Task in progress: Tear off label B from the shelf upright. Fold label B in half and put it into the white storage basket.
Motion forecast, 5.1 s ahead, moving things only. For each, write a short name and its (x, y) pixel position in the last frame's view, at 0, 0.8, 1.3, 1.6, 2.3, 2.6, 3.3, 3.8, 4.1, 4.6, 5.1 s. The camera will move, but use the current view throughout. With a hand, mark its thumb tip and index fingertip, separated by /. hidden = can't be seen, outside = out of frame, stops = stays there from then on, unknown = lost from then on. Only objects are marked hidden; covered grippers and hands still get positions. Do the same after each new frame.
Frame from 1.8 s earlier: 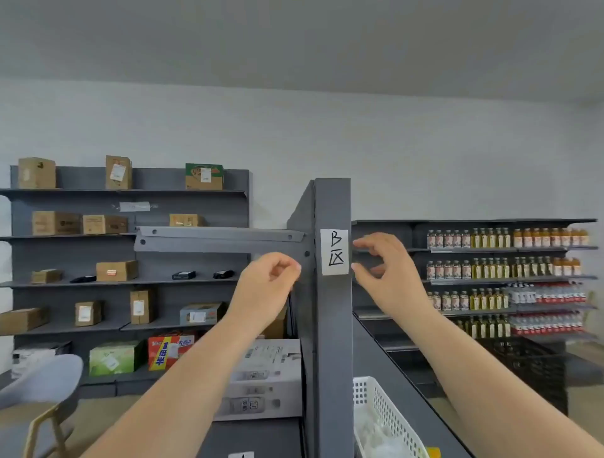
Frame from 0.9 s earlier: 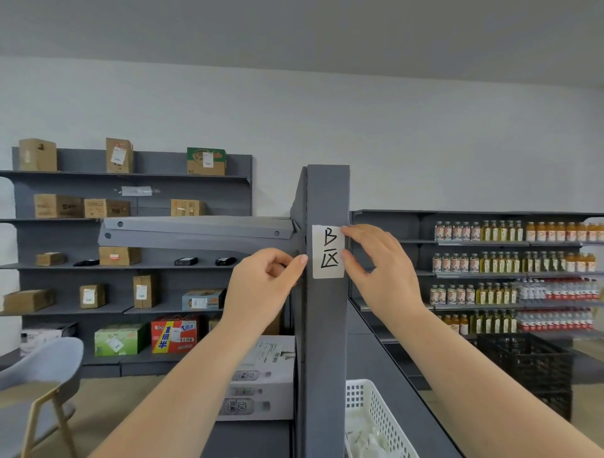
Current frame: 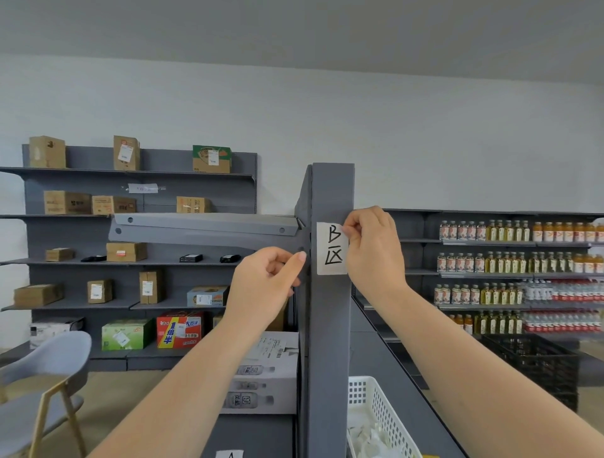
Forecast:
white label marked B: (331, 248) (333, 252) (334, 255) (343, 251) (374, 311) (381, 342) (401, 390) (418, 410) (415, 405) (421, 415) (426, 420)
left hand: (301, 250)/(302, 261) (308, 256)/(303, 246) (313, 261)/(311, 249) (316, 248)/(323, 257) (358, 309)/(358, 296) (360, 325)/(372, 328) (391, 391)/(397, 381) (413, 415)/(413, 407) (410, 408)/(409, 401) (416, 425)/(422, 412) (419, 425)/(411, 406)
right hand: (351, 224)/(346, 228) (352, 230)/(348, 234) (354, 232)/(352, 239) (356, 215)/(355, 218) (388, 299)/(384, 283) (396, 338)/(394, 337) (408, 392)/(400, 386) (422, 417)/(411, 403) (425, 409)/(412, 390) (433, 414)/(431, 414) (434, 421)/(423, 409)

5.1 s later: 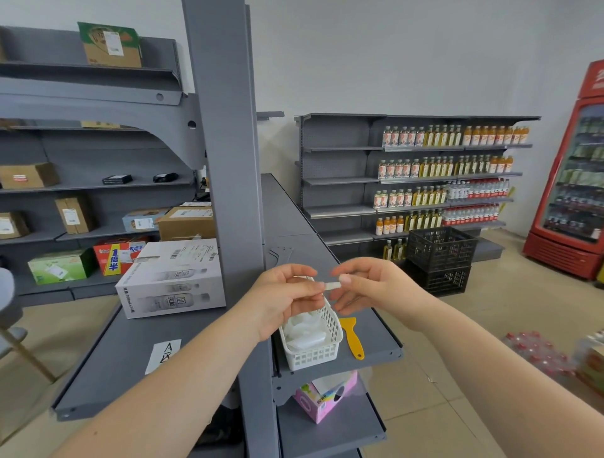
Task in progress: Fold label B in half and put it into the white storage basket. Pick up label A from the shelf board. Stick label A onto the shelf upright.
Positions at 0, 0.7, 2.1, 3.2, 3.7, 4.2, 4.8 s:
white label marked A: (163, 356) (163, 356) (163, 356) (163, 356) (158, 374) (164, 358) (200, 363)
left hand: (324, 289)/(319, 276) (314, 315)/(312, 303) (133, 378)/(131, 364) (131, 391)/(134, 402) (143, 392)/(149, 395) (143, 376)/(150, 381) (191, 321)/(194, 333)
right hand: (336, 284)/(330, 277) (346, 289)/(343, 290) (271, 300)/(271, 298) (155, 401)/(164, 371) (176, 368)/(171, 352) (172, 335)/(174, 342) (195, 347)/(196, 345)

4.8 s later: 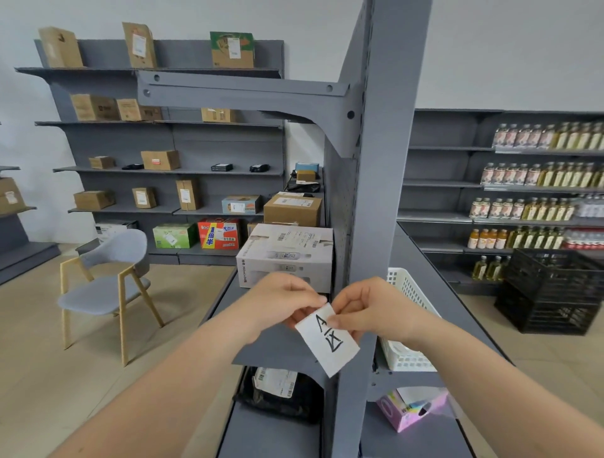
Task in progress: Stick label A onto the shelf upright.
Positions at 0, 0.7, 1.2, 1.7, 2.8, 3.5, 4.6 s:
white label marked A: (327, 339) (348, 346) (359, 330) (354, 331) (373, 324) (447, 288) (494, 275)
translucent label backing sheet: hidden hidden hidden hidden hidden (411, 327) (417, 308)
left hand: (326, 299)/(326, 310) (336, 310)/(340, 318) (343, 304)/(348, 310) (348, 312)/(348, 315) (353, 315)/(364, 325) (404, 342)/(414, 353) (421, 309)/(425, 313)
right hand: (329, 323)/(328, 322) (342, 332)/(342, 321) (342, 311)/(336, 294) (349, 314)/(343, 302) (369, 303)/(374, 302) (449, 265)/(449, 268) (496, 250)/(496, 253)

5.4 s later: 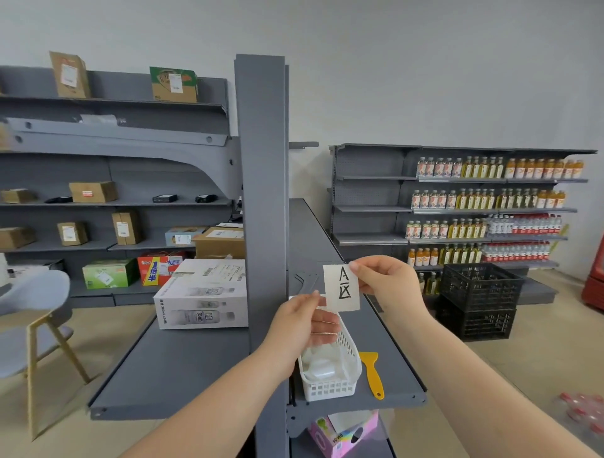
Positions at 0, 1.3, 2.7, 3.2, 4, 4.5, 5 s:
white label marked A: (342, 287) (261, 145) stops
left hand: (318, 293)/(329, 304) (245, 163)/(249, 176) (256, 96)/(231, 109) (253, 116)/(236, 105) (259, 151)/(241, 132) (254, 156)/(242, 132) (266, 157)/(241, 135)
right hand: (352, 264)/(352, 266) (272, 117)/(275, 118) (260, 108)/(286, 106) (276, 119)/(289, 115) (261, 159)/(285, 161) (277, 164)/(286, 162) (268, 159)/(286, 161)

